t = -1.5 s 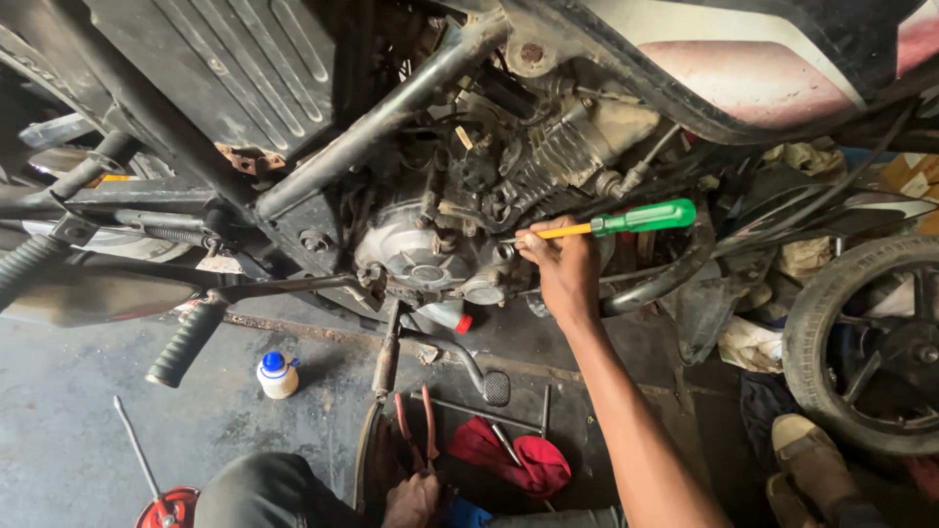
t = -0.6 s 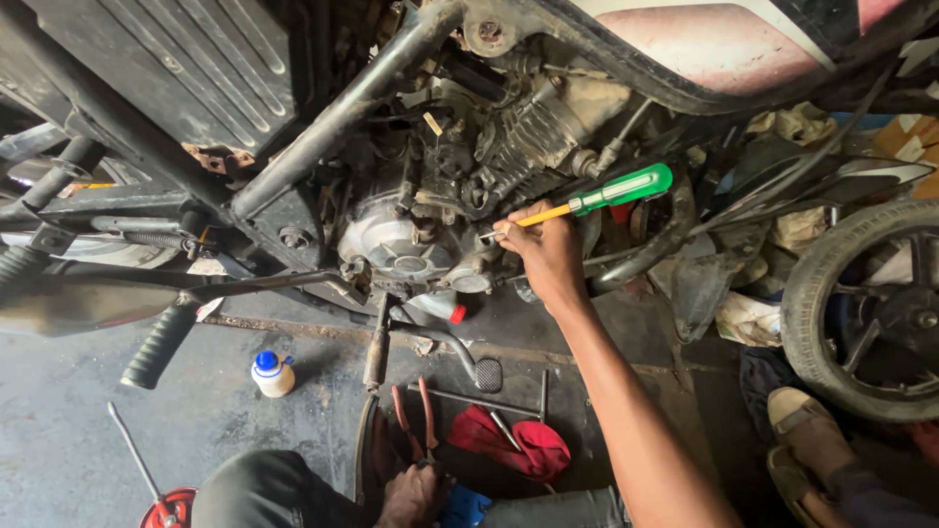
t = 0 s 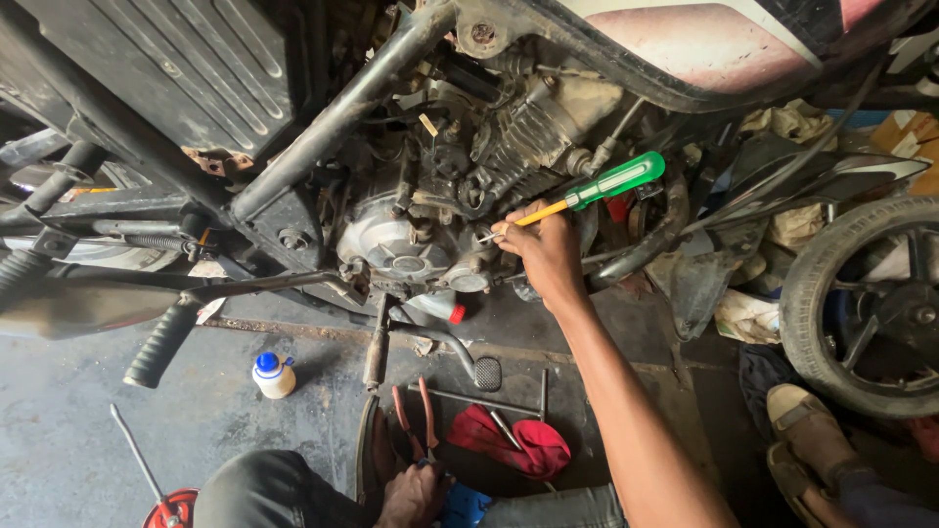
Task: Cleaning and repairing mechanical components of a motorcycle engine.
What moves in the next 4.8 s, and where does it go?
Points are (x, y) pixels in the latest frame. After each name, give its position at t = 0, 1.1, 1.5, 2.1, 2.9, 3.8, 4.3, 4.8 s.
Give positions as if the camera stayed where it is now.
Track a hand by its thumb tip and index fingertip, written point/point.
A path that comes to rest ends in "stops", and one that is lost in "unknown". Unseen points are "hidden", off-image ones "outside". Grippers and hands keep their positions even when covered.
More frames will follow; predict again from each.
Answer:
green-handled screwdriver with yellow shaft: (574, 199) (567, 190) (565, 192) (557, 196) (555, 443) (569, 269) (556, 251) (560, 249)
left hand: (449, 482)/(441, 467) (450, 481)/(440, 470) (449, 482)/(439, 465) (444, 482)/(436, 469) (472, 475)/(462, 469) (456, 488)/(449, 474) stops
right hand: (506, 225)/(509, 221) (504, 227)/(508, 221) (508, 228)/(510, 221) (504, 236)/(503, 230) (495, 453)/(496, 448) (509, 250)/(514, 243) (498, 241)/(502, 237) (497, 238)/(503, 236)

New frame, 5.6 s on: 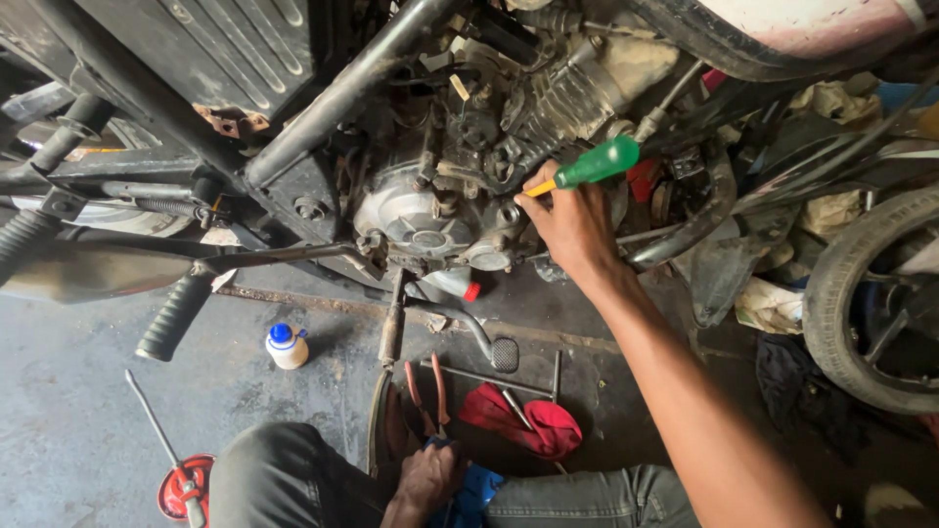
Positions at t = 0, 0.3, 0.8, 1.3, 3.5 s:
green-handled screwdriver with yellow shaft: (566, 176) (557, 159) (577, 146) (578, 146) hidden
left hand: (465, 464)/(454, 444) (465, 465)/(455, 446) (463, 463)/(454, 445) (464, 463)/(456, 444) (475, 439)/(463, 430)
right hand: (520, 198)/(534, 190) (519, 196)/(533, 181) (526, 185)/(544, 182) (523, 183)/(541, 176) (520, 446)/(515, 422)

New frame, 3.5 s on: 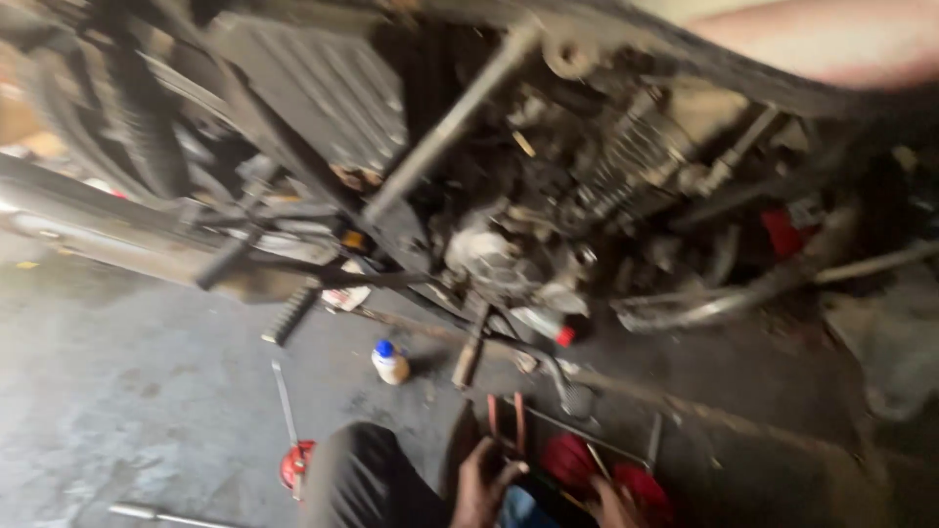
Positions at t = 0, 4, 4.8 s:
black oil filler cap with dipstick: (546, 483) (594, 224) (588, 229)
crumpled blue and white rag: (519, 509) (543, 505) (461, 458)
left hand: (527, 468)/(518, 455) (534, 504)/(534, 475) (546, 325)/(558, 275)
right hand: (590, 500)/(589, 473) (594, 231)/(598, 212) (594, 234)/(602, 224)

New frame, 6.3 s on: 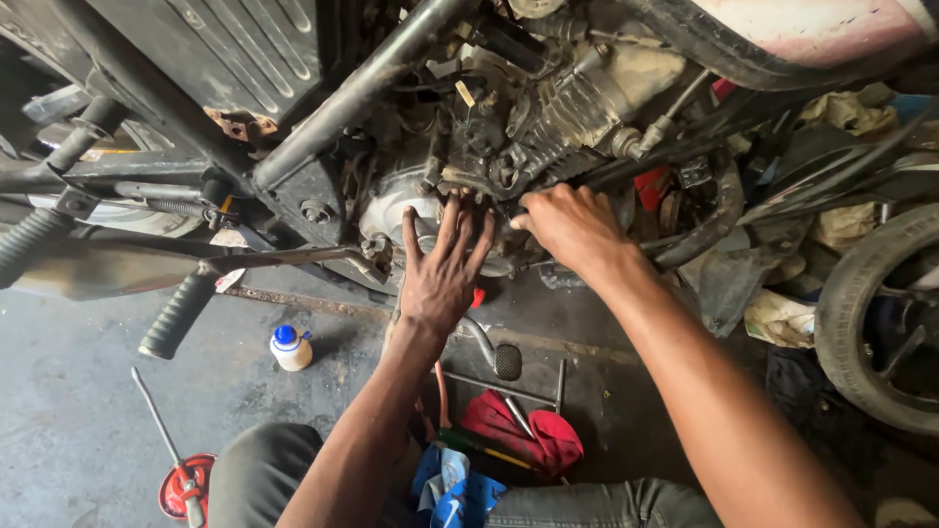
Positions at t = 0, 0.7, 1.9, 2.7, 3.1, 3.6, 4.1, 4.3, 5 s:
right hand: (517, 228)/(540, 227) (523, 225)/(527, 211) (513, 211)/(529, 227) (521, 210)/(525, 195) (526, 221)/(527, 198) (525, 209)/(537, 196) (523, 206)/(537, 196) (526, 202)/(529, 197) (530, 223)/(527, 197)

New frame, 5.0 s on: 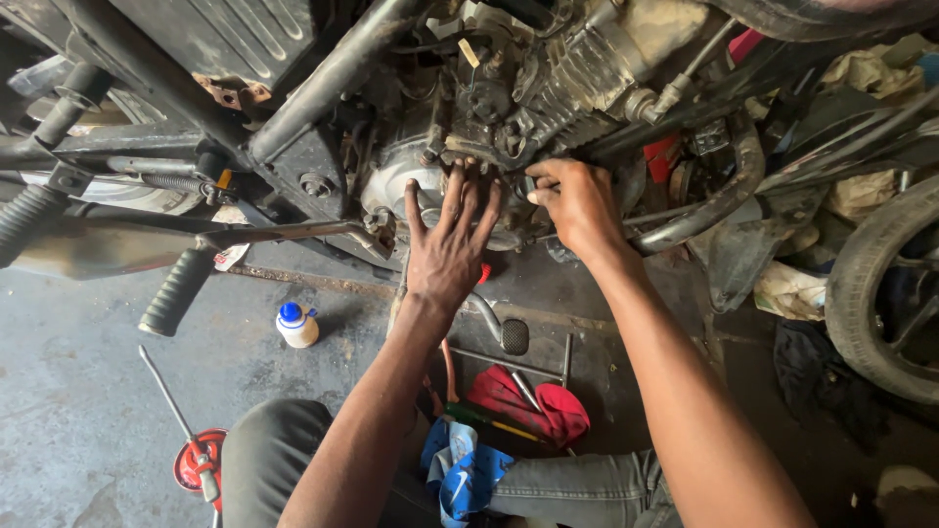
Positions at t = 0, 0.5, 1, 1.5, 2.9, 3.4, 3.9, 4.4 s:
left hand: (478, 236)/(495, 183) (481, 236)/(495, 182) (475, 234)/(494, 182) (479, 240)/(491, 184) (480, 241)/(491, 179) (494, 254)/(493, 179) (487, 242)/(496, 176) (484, 225)/(498, 170)
right hand: (535, 196)/(531, 168) (536, 196)/(533, 170) (529, 190)/(540, 183) (524, 174)/(536, 184) (529, 183)/(536, 170) (542, 190)/(535, 164) (532, 171)/(540, 184) (538, 191)/(536, 162)

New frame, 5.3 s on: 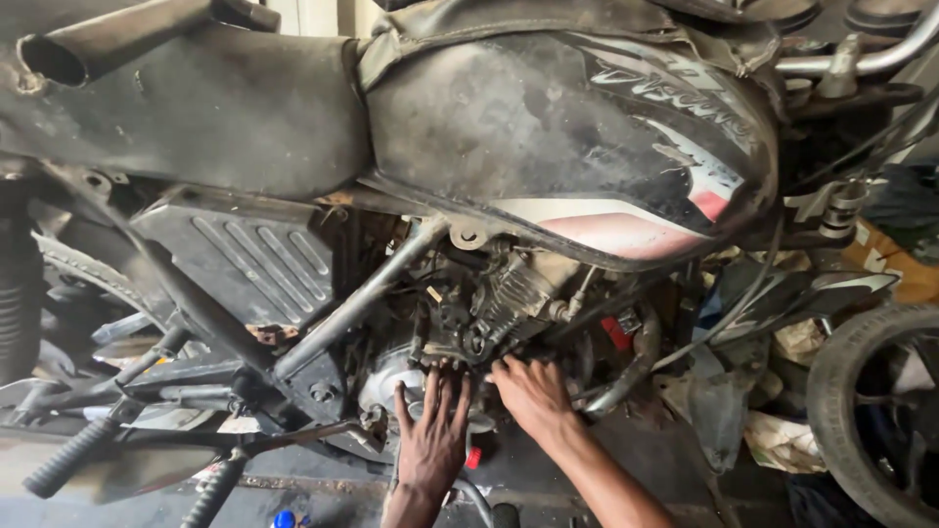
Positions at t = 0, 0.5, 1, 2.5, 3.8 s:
right hand: (497, 380)/(496, 362) (488, 376)/(495, 358) (489, 364)/(497, 389) (485, 366)/(497, 387) (481, 366)/(492, 371)

